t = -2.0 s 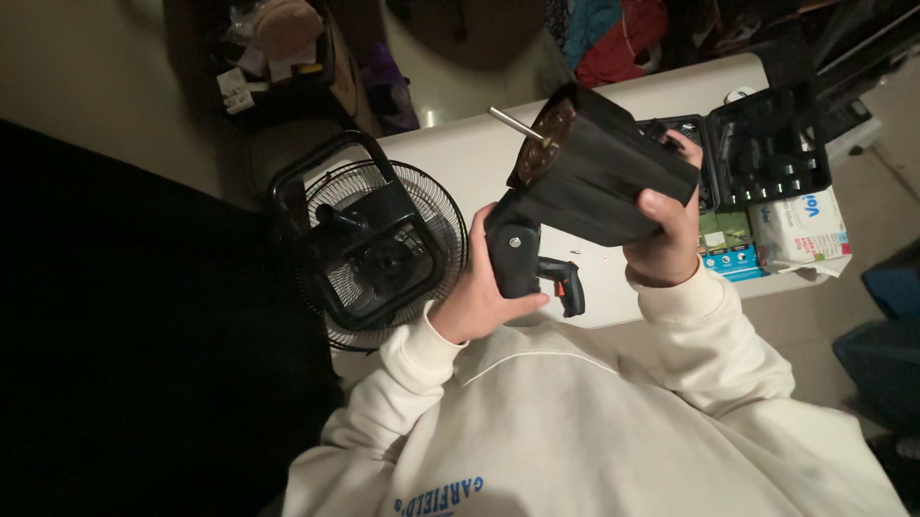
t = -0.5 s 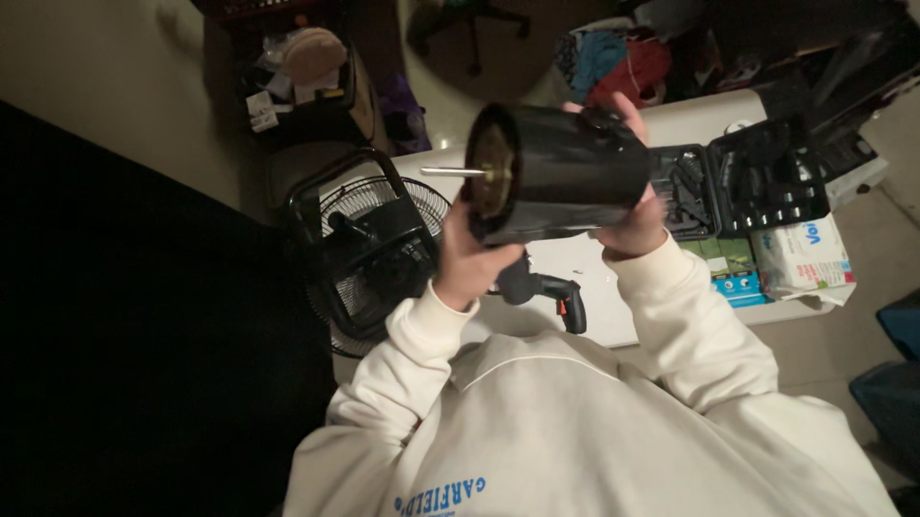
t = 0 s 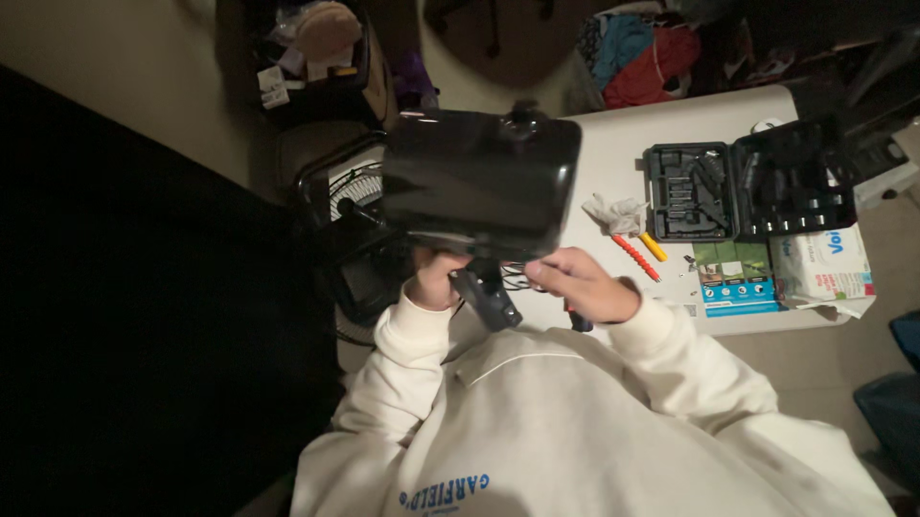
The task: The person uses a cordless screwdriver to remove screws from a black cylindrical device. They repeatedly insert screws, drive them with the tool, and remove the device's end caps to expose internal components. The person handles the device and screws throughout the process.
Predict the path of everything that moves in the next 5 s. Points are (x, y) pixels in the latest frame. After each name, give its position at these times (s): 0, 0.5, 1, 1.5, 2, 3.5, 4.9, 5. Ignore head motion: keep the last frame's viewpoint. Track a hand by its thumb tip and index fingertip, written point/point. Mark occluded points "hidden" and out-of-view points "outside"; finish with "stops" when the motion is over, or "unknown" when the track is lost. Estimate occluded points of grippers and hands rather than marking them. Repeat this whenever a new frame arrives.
black cylindrical fan motor housing: (482, 184) (462, 194) (513, 186) (540, 191) (522, 200) (479, 258) (526, 192) (536, 191)
left hand: (461, 260)/(459, 238) (455, 264)/(466, 231) (488, 255)/(473, 205) (504, 260)/(498, 215) (506, 286)/(516, 259) (450, 269)/(488, 224) (517, 293)/(485, 212) (515, 298)/(476, 206)
right hand: (533, 269)/(530, 289) (542, 261)/(540, 279) (530, 274)/(513, 260) (547, 285)/(525, 258) (541, 319)/(519, 269) (517, 319)/(497, 300) (536, 290)/(531, 292) (543, 294)/(534, 291)

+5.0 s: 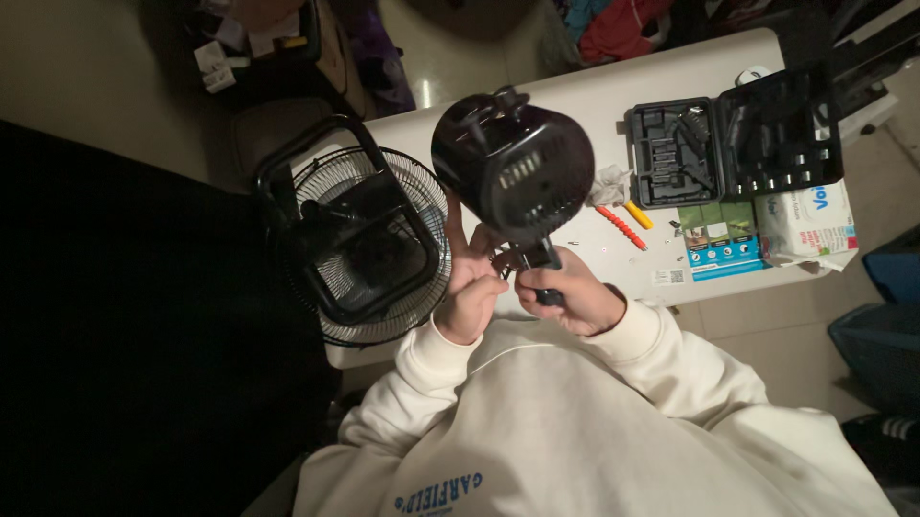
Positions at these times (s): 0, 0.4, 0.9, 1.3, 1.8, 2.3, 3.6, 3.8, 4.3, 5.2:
black cylindrical fan motor housing: (513, 169) (523, 165) (535, 163) (501, 174) (447, 187) (405, 212) (510, 210) (518, 212) (562, 220) (529, 271)
left hand: (499, 288)/(450, 192) (509, 277)/(456, 190) (513, 263)/(458, 202) (537, 260)/(537, 241) (530, 257)/(517, 225) (496, 278)/(477, 254) (523, 265)/(514, 245) (522, 263)/(506, 241) (525, 275)/(505, 241) (469, 262)/(519, 251)
right hand: (528, 279)/(519, 276) (540, 280)/(523, 273) (547, 284)/(523, 271) (517, 269)/(518, 260) (496, 280)/(518, 238) (563, 231)/(556, 223) (598, 252)/(596, 246) (610, 237)/(613, 234) (620, 183)/(601, 188) (557, 219)/(540, 224)

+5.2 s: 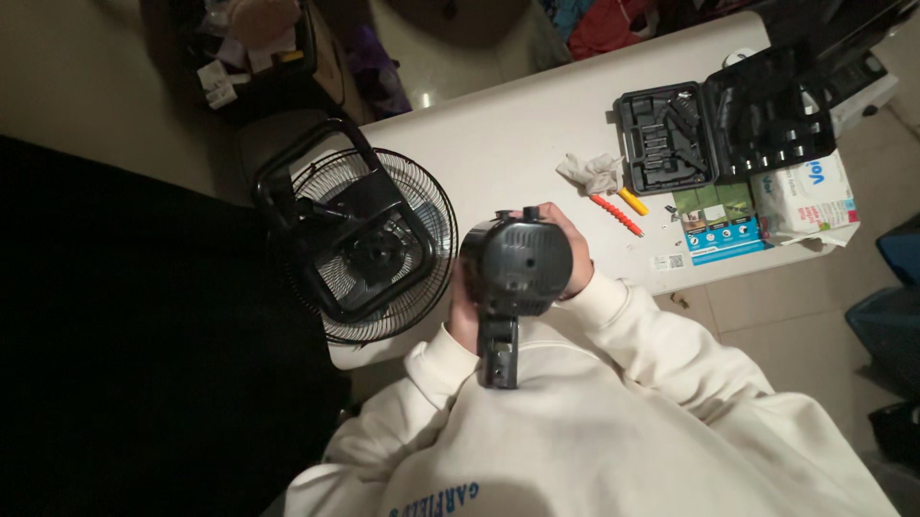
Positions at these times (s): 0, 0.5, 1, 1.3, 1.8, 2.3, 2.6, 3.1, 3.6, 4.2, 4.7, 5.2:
black cylindrical fan motor housing: (516, 264) (506, 285) (510, 281) (511, 279) (507, 279) (506, 279) (504, 279) (504, 276) (509, 276) (479, 282) (508, 278) (505, 274)
black and orange cordless screwdriver: (559, 261) (559, 261) (559, 261) (559, 261) (559, 261) (559, 261) (559, 261) (559, 261) (559, 261) (559, 261) (572, 263) (614, 253)
small screw: hidden hidden (568, 205) (550, 267) (545, 271) (521, 290) (501, 296) (496, 291) (515, 283) hidden hidden (509, 287)
left hand: (456, 258)/(506, 245) (439, 261)/(497, 243) (445, 261)/(500, 245) (448, 261)/(502, 246) (447, 263)/(494, 247) (446, 259)/(503, 247) (447, 258)/(510, 245) (446, 256)/(509, 244) (451, 260)/(504, 251) (469, 276)/(489, 258) (449, 261)/(492, 247) (447, 260)/(493, 247)
right hand: (540, 210)/(523, 216) (528, 210)/(516, 225) (576, 221)/(576, 209) (559, 271)/(566, 262) (550, 277)/(556, 269) (527, 300)/(541, 293) (505, 309)/(513, 297) (506, 304)/(504, 291) (549, 278)/(545, 271) (581, 247)/(589, 228) (554, 271)/(574, 255) (611, 273)/(607, 259)

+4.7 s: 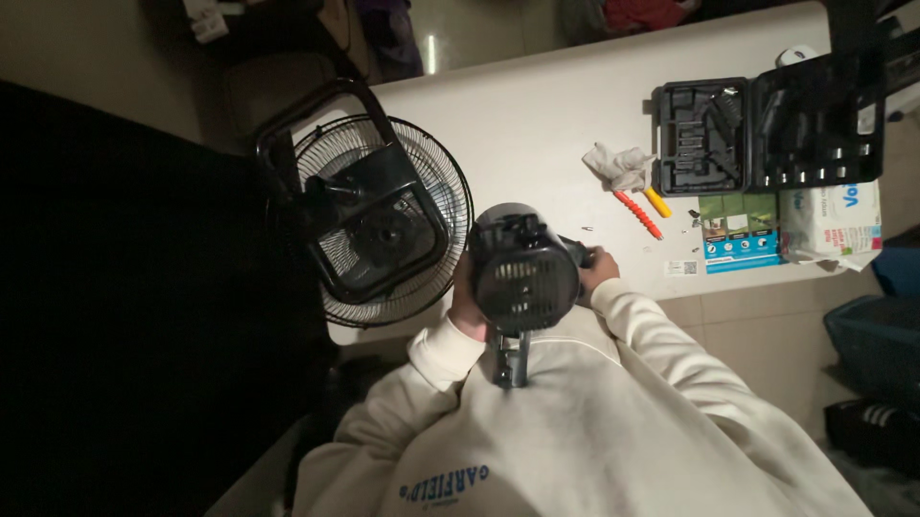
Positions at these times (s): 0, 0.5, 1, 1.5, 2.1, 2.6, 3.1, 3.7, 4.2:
black cylindrical fan motor housing: (523, 273) (521, 269) (515, 267) (511, 267) (511, 263) stops
black and orange cordless screwdriver: (581, 256) (629, 253) (723, 330) (662, 334) (644, 320) (634, 324) (629, 324) (623, 329) (629, 345)
right hand: (562, 262)/(583, 247) (623, 274)/(620, 258) (791, 381)/(769, 307) (725, 382)/(680, 283) (708, 370)/(666, 273) (699, 378)/(665, 279) (693, 365)/(661, 279) (690, 377)/(662, 290) (693, 396)/(665, 300)

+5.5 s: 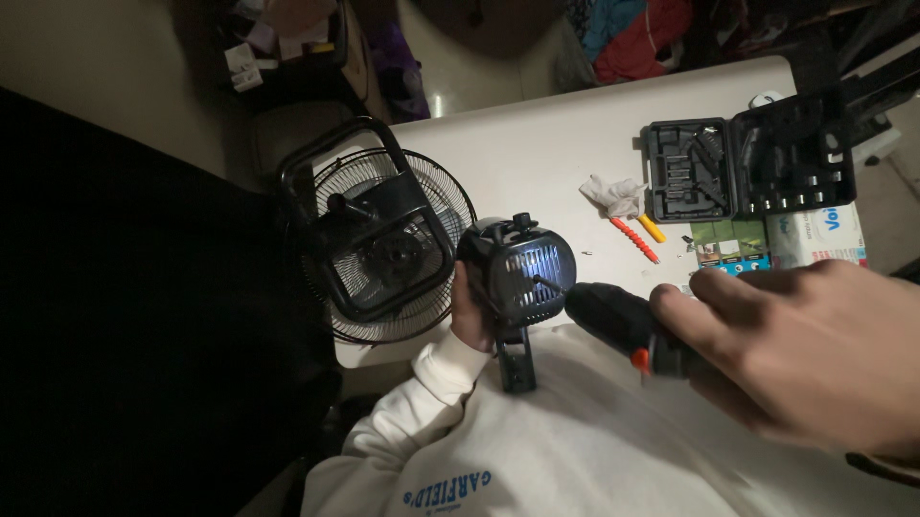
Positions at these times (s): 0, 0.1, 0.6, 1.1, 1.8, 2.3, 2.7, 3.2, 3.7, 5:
black and orange cordless screwdriver: (635, 329) (633, 332) (628, 330) (621, 330) (622, 329) (621, 326) (620, 325) (618, 322) (636, 339) (637, 336)
left hand: (455, 259)/(499, 237) (454, 259)/(499, 236) (456, 257)/(502, 235) (456, 258)/(503, 232) (461, 255)/(507, 239) (462, 259)/(501, 243) (462, 259)/(502, 241) (461, 258)/(502, 239) (466, 254)/(516, 230) (465, 255)/(516, 235)
right hand: (706, 373)/(677, 300) (702, 377)/(675, 308) (707, 382)/(671, 310) (682, 380)/(660, 306) (691, 368)/(659, 299) (692, 362)/(660, 291) (698, 359)/(655, 286) (694, 360)/(656, 284) (706, 375)/(655, 282) (723, 327)/(671, 281)

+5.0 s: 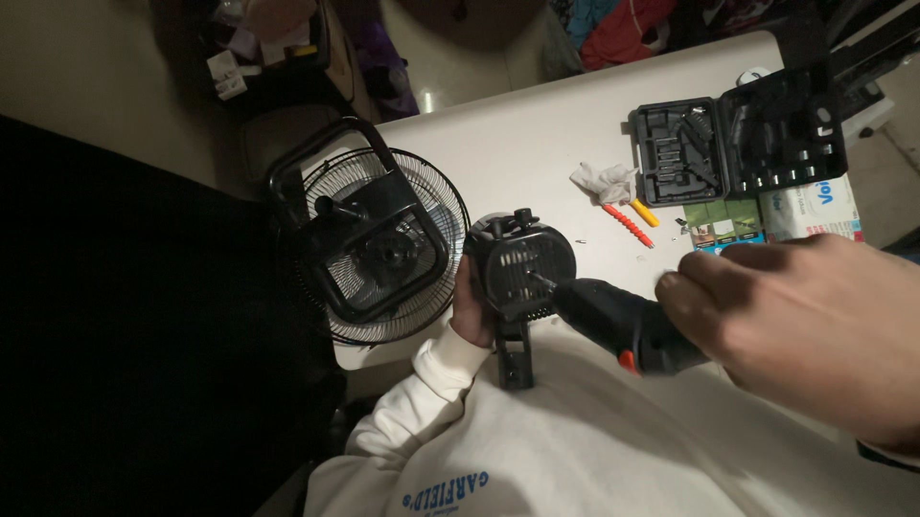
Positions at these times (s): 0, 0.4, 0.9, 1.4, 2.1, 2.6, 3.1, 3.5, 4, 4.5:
black cylindrical fan motor housing: (522, 266) (520, 264) (522, 263) (512, 256) (485, 218) (488, 214) (487, 215) (483, 213) stops
black and orange cordless screwdriver: (630, 325) (629, 324) (630, 323) (611, 305) (543, 234) (548, 238) (555, 237) (557, 230) stops
left hand: (457, 253)/(508, 229) (456, 252)/(507, 228) (458, 251)/(509, 227) (451, 244)/(502, 219) (436, 213)/(460, 205) (437, 211)/(460, 201) (438, 212)/(456, 204) (434, 212)/(451, 202) stops
right hand: (715, 311)/(661, 267) (720, 312)/(621, 258) (727, 309)/(634, 258) (690, 305)/(613, 240) (605, 225)/(560, 206) (593, 226)/(563, 207) (612, 229)/(569, 210) (612, 224)/(577, 207) stops

